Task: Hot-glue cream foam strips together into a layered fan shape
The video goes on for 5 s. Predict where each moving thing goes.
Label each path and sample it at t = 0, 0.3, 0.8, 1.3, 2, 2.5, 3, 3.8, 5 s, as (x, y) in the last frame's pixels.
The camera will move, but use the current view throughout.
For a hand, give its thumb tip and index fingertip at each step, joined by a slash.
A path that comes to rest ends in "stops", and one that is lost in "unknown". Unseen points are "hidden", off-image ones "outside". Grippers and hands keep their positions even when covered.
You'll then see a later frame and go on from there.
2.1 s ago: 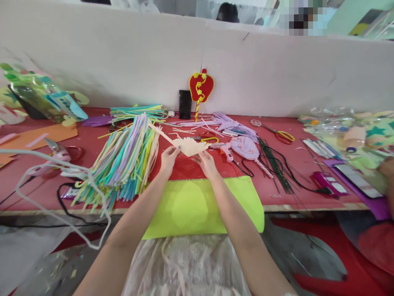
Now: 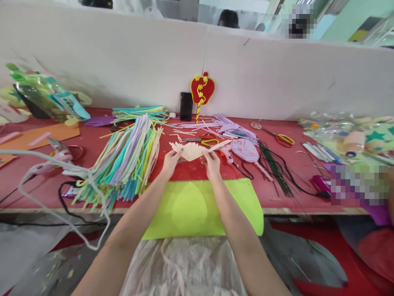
single cream strip: hidden hidden hidden (155, 144) (192, 161) (192, 162) (192, 163) stops
left hand: (183, 149)/(183, 149) (176, 150)/(172, 143) (154, 153)/(156, 150) (154, 151)/(157, 147) (191, 161)/(193, 160) (189, 163)/(191, 163) (192, 165)/(193, 164) (193, 167)/(194, 167) (194, 167)/(196, 167)
right hand: (205, 151)/(204, 151) (202, 153)/(208, 152) (200, 155)/(206, 156) (203, 154)/(203, 156) (207, 151)/(202, 155) (200, 159)/(199, 163) (196, 166)/(194, 165) stops

